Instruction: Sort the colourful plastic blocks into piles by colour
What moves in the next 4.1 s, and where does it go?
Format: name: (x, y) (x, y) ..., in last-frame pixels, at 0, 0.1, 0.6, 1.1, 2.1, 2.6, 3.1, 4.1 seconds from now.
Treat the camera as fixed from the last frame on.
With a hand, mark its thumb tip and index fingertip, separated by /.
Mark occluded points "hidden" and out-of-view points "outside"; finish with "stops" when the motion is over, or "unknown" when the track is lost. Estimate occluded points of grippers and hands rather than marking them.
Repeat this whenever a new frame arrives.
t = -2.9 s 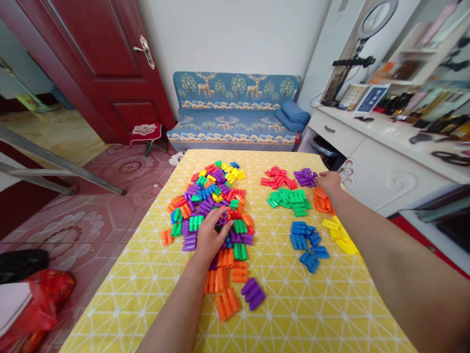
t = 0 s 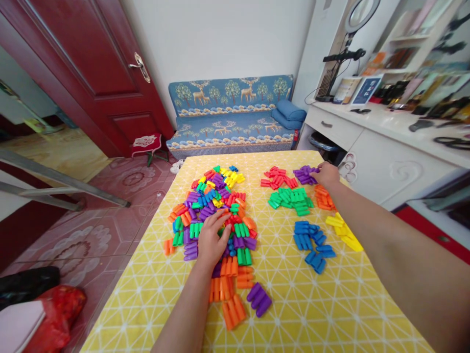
green plastic block: (242, 230) (242, 230) (242, 230) (241, 235) (272, 222) (284, 211) stops
red plastic block: hidden hidden (233, 223) (233, 223) (234, 224) (235, 224) (235, 223) (241, 242)
left hand: (229, 226)/(232, 217) (229, 226)/(232, 217) (227, 228)/(232, 218) (226, 229)/(233, 221) (227, 225)/(231, 221) (227, 225)/(232, 221) (228, 225)/(235, 219) (238, 230)/(241, 239)

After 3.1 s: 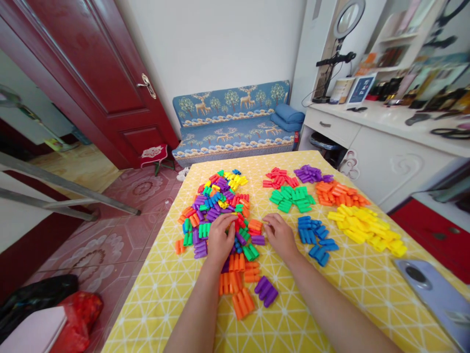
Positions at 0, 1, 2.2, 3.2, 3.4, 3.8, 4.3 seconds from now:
red plastic block: (239, 221) (245, 237) (267, 186) (267, 184) hidden hidden hidden
orange plastic block: hidden (256, 218) (256, 218) (253, 225) (252, 228) (257, 228) (259, 228)
left hand: (233, 223)/(239, 217) (242, 227)/(246, 236) (236, 230)/(242, 224) (236, 224)/(238, 219) stops
right hand: (267, 225)/(262, 220) (248, 242)/(244, 225) (267, 189)/(265, 187) (252, 231)/(249, 218) (251, 232)/(250, 224) (262, 222)/(260, 226) (254, 231)/(255, 223)

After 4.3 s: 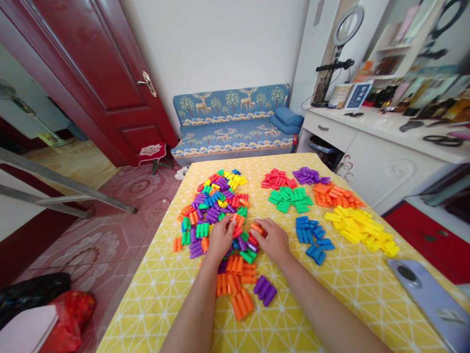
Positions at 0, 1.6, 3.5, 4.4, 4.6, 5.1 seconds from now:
bunch of multicoloured plastic blocks: (192, 216) (192, 216) hidden (229, 230) stops
orange plastic block: hidden hidden (248, 225) (251, 224) (251, 222) (257, 223)

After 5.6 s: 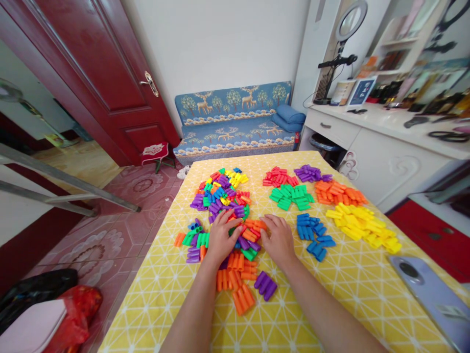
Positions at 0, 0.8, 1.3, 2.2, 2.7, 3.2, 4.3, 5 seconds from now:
orange plastic block: (259, 225) (264, 221) (336, 185) hidden hidden hidden hidden hidden
left hand: (241, 227)/(244, 221) (240, 217)/(238, 204) stops
right hand: (264, 230)/(258, 219) (262, 223)/(266, 216) (334, 187)/(342, 184) (259, 226)/(257, 222) (260, 228)/(257, 228) stops

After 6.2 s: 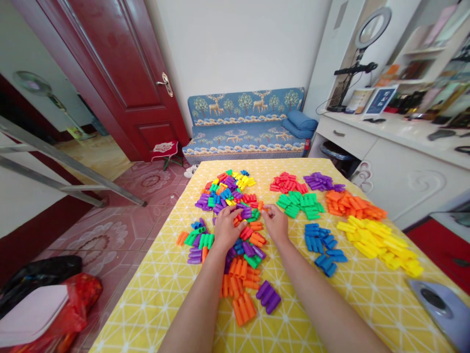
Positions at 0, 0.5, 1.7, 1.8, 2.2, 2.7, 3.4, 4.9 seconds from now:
orange plastic block: (262, 207) (264, 210) (267, 207) (270, 197) (289, 177) (358, 188) (356, 193) hidden
green plastic block: (255, 215) (255, 215) (255, 215) (255, 215) (255, 215) (255, 215) (255, 215) (265, 218)
right hand: (264, 210)/(263, 209) (262, 211)/(266, 202) (264, 209)/(270, 202) (268, 198)/(274, 192) (289, 181)/(293, 174) (356, 189)/(363, 188) (347, 191)/(352, 192) (268, 217)/(264, 213)

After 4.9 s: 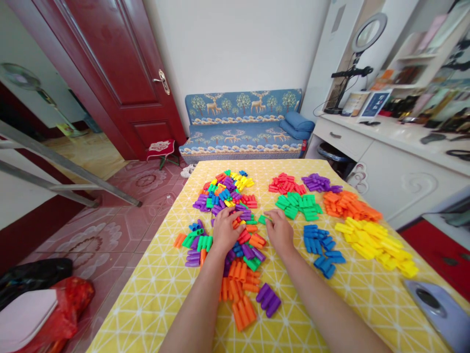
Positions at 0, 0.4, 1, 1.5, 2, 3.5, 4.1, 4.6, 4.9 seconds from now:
green plastic block: (264, 220) (266, 221) (290, 209) stops
purple plastic block: (246, 214) (246, 214) (246, 214) (246, 215) (263, 216) (317, 177) (313, 178) hidden hidden
left hand: (243, 225)/(243, 213) (243, 225)/(243, 212) (243, 225)/(242, 213) (242, 223)/(242, 212) (242, 224)/(242, 212) (242, 224)/(242, 211) (242, 224)/(242, 212) (239, 215)/(234, 203) (240, 215)/(239, 208)
right hand: (267, 219)/(263, 214) (263, 222)/(262, 217) (286, 210)/(284, 209) (246, 220)/(245, 212) (261, 221)/(266, 218) (314, 180)/(319, 175) (308, 175)/(314, 173) (241, 213)/(244, 200) (250, 221)/(245, 220)

